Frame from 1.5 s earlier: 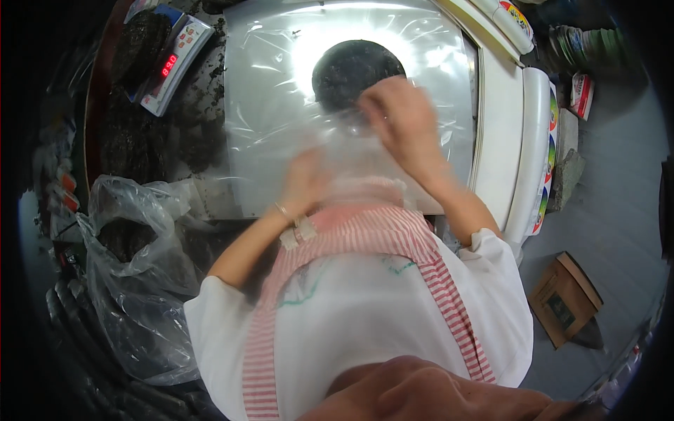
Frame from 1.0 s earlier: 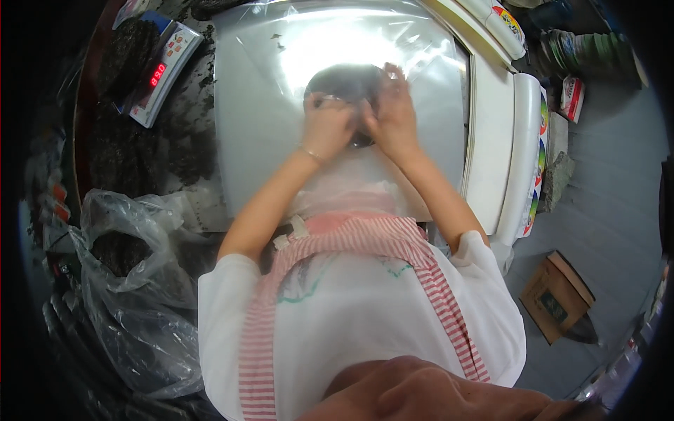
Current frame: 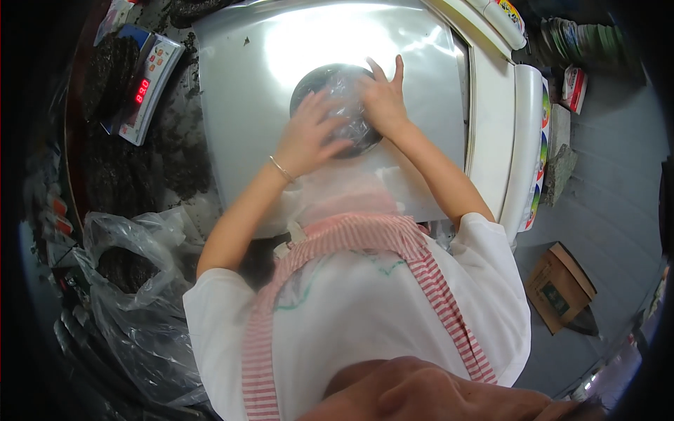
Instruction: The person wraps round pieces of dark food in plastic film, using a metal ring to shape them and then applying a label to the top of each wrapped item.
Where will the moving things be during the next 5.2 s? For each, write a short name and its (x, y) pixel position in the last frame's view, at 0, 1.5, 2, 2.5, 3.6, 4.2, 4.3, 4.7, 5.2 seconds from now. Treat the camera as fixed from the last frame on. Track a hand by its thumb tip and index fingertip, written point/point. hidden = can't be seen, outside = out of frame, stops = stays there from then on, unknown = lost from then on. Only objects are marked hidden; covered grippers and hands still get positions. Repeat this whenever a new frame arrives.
metal shaping ring: (338, 111) (338, 111) (338, 111) (338, 111) (379, 114) (371, 115) stops
round dark seaweed cake: (338, 109) (343, 108) (343, 108) (343, 108) (311, 97) (279, 104) stops
clear plastic film sheet: (342, 107) (347, 107) (347, 107) (347, 107) (311, 97) (279, 104) stops
white and rainbow label: hidden (532, 102) (534, 99) (587, 137) (309, 95) hidden hidden hidden hidden
left hand: (334, 130)/(340, 113) (336, 105)/(333, 87) (333, 106)/(334, 99) (327, 122)/(340, 99) (290, 106)/(281, 97) (243, 133)/(245, 121) (251, 128)/(248, 117) (258, 131)/(248, 120) (262, 132)/(249, 119)
right hand: (365, 97)/(353, 88) (514, 98)/(516, 97) (517, 92)/(519, 91) (565, 146)/(570, 142) (358, 116)/(350, 92) (493, 30)/(492, 31) (488, 24)/(494, 22) (485, 21)/(490, 17) (490, 21)/(494, 20)

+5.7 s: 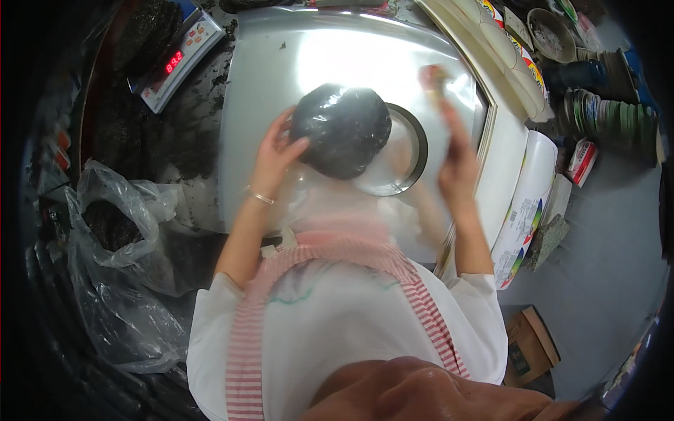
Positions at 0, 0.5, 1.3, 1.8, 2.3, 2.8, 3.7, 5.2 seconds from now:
metal shaping ring: (381, 148) (381, 148) (388, 175) (356, 121) stops
round dark seaweed cake: (340, 131) (345, 124) (63, 118) hidden hidden hidden hidden hidden
round dark seaweed cake: hidden hidden hidden (135, 38) (153, 23) (311, 67) (358, 110) (356, 122)
clear plastic film sheet: (340, 131) (345, 124) (63, 118) hidden hidden hidden hidden hidden
clear plastic film sheet: hidden (323, 119) (336, 130) (336, 124) (342, 125) (342, 125) (342, 125) (362, 117)
round red and yellow label: (434, 84) (340, 122) (63, 118) hidden hidden hidden hidden hidden
left hand: (308, 140)/(295, 108) (302, 135)/(297, 107) (342, 207)/(342, 203) (334, 204)/(341, 198) (151, 32)/(151, 33) (247, 50)/(258, 33) (355, 133)/(358, 121) (350, 115)/(352, 112)
right hand: (448, 138)/(445, 115) (323, 149)/(317, 114) (406, 230)/(410, 228) (360, 237)/(352, 233) (353, 220)/(343, 219) (387, 152)/(373, 141) (343, 129)/(344, 89) (381, 125)/(391, 94)

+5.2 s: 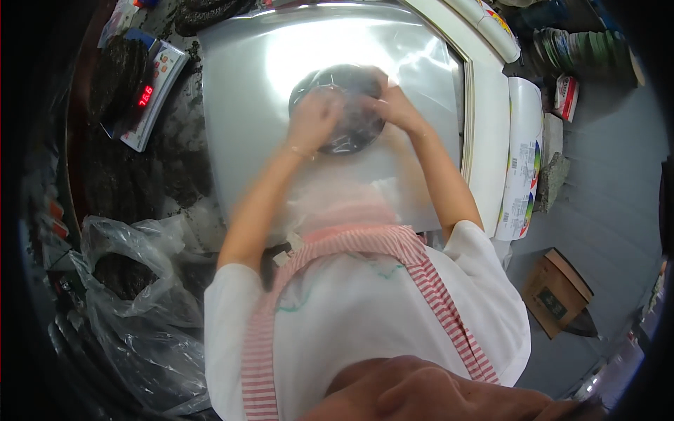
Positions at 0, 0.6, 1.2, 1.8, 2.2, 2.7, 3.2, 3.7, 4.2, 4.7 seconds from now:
metal shaping ring: (338, 109) (338, 109) (338, 109) (338, 109) (338, 109) (374, 129) (402, 131) (382, 125) stops
round dark seaweed cake: (338, 108) (334, 110) (343, 110) (343, 110) (343, 110) (337, 114) (108, 116) (285, 135) (287, 141) (286, 144)
clear plastic film sheet: (342, 103) (336, 107) (343, 109) (343, 109) (343, 109) (337, 114) (108, 115) (285, 135) (286, 141) (286, 145)
white and rainbow label: (526, 163) (526, 163) (529, 168) (571, 199) (345, 119) (329, 112) (106, 125) hidden hidden hidden
left hand: (330, 104)/(331, 100) (326, 123)/(327, 96) (320, 115)/(326, 92) (327, 121)/(331, 97) (338, 120)/(327, 98) (309, 114)/(299, 89) (126, 145)/(125, 143) (250, 152)/(236, 132) (255, 151)/(248, 138) (253, 154)/(248, 141)
right hand: (363, 105)/(364, 74) (341, 126)/(341, 114) (505, 161)/(509, 159) (570, 199)/(569, 197) (362, 132)/(349, 116) (318, 133)/(308, 102) (363, 111)/(361, 100) (529, 50)/(520, 48) outside outside

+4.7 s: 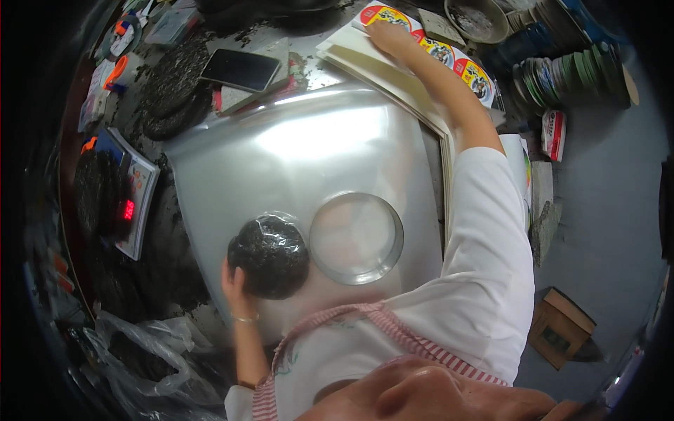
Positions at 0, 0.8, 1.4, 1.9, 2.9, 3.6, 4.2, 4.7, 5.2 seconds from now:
metal shaping ring: (356, 238) (356, 238) (356, 238) (358, 235) (314, 256) stops
round dark seaweed cake: (269, 257) (271, 249) (197, 242) (79, 339) hidden hidden hidden hidden hidden
round dark seaweed cake: (96, 194) (96, 194) hidden hidden (84, 196) (282, 264) (317, 233) (298, 280) (305, 280)
clear plastic film sheet: (269, 257) (271, 248) (197, 242) (79, 339) hidden hidden hidden hidden hidden
clear plastic film sheet: hidden hidden (273, 242) (289, 228) (304, 224) stops
round red and yellow label: (385, 20) (256, 273) (195, 243) (79, 339) hidden hidden hidden hidden hidden
small dark seaweed clump: hidden hidden hidden (183, 304) (183, 304) (183, 304) (183, 304) (178, 305) (250, 351)
left hand: (239, 269)/(233, 250) (233, 258)/(234, 240) (168, 271)/(167, 258) (339, 302)/(338, 297) (114, 193)/(98, 185) (236, 243)/(242, 225) (301, 237)/(303, 226) (190, 285)/(175, 273) (248, 312)/(246, 299)
right hand: (374, 36)/(376, 34) (319, 246)/(287, 251) (275, 273)/(253, 239) (371, 275)/(373, 268) (349, 325)/(343, 322) (328, 271)/(314, 260) (312, 249)/(299, 207) (266, 277)/(247, 258) (259, 321)/(268, 310)

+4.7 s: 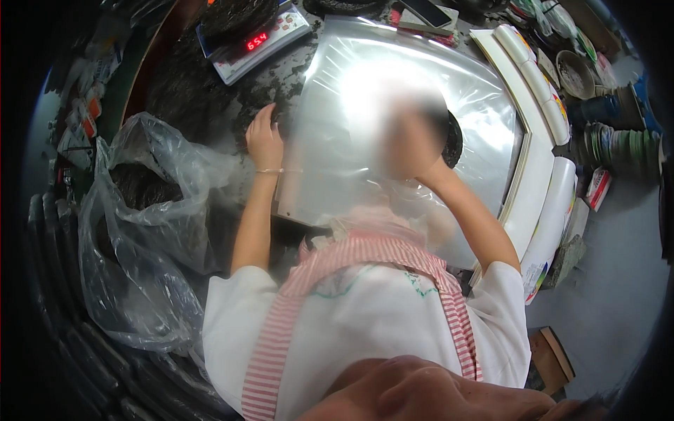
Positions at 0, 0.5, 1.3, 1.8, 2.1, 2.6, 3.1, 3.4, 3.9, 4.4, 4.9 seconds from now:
round dark seaweed cake: (423, 137) (429, 140) (429, 140) (429, 140) (429, 140) (421, 151) stops
clear plastic film sheet: (402, 135) (402, 135) (402, 135) (408, 141) (414, 143) (424, 135) (416, 142) (419, 147) stops
small dark seaweed clump: (269, 118) (367, 152) (354, 173) hidden hidden hidden hidden hidden hidden hidden hidden
left hand: (273, 126)/(270, 106) (353, 147)/(354, 139) (352, 163)/(349, 140) (372, 200)/(378, 167) (408, 160)/(410, 140) (405, 137)/(393, 112) (413, 145)/(417, 132) (402, 171)/(428, 160) (404, 155)/(418, 131) (400, 149)/(416, 131) (410, 151)/(419, 135)
right hand: (380, 135)/(380, 109) (367, 153)/(374, 154) (415, 159)/(422, 148) (421, 220)/(410, 207) (433, 209)/(462, 183) (430, 161)/(426, 135) (433, 150)/(432, 137) (436, 159)/(433, 143) (409, 143)/(410, 138) (515, 275)/(517, 276) (509, 265)/(512, 266)

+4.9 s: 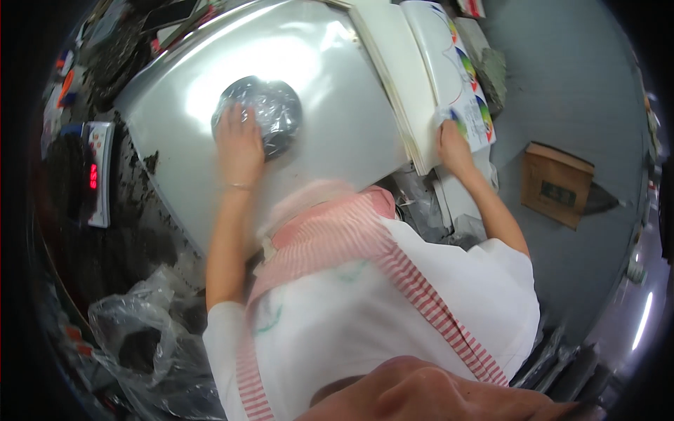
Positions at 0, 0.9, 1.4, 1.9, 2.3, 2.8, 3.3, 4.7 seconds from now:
metal shaping ring: (257, 119) (257, 119) (328, 142) (303, 139) stops
round dark seaweed cake: (257, 118) (257, 118) (261, 123) (182, 104) (215, 116) (215, 113) (221, 133) (229, 129)
clear plastic film sheet: (259, 116) (259, 116) (261, 123) (182, 104) (215, 116) (215, 113) (221, 133) (229, 129)
white and rainbow label: (458, 128) (248, 119) (253, 122) hidden hidden hidden hidden hidden
round red and yellow label: hidden hidden hidden outside outside outside outside (164, 163)
left hand: (256, 127)/(250, 108) (228, 138)/(216, 112) (226, 132)/(230, 133) (174, 139)/(162, 130) (195, 161)/(179, 162) (204, 135)/(183, 137) (200, 156)/(188, 154) (205, 156)/(195, 146)
right hand: (441, 128)/(444, 126) (254, 153)/(231, 129) (247, 151)/(227, 120) (332, 51)/(320, 52) outside outside outside (225, 169)/(196, 144)

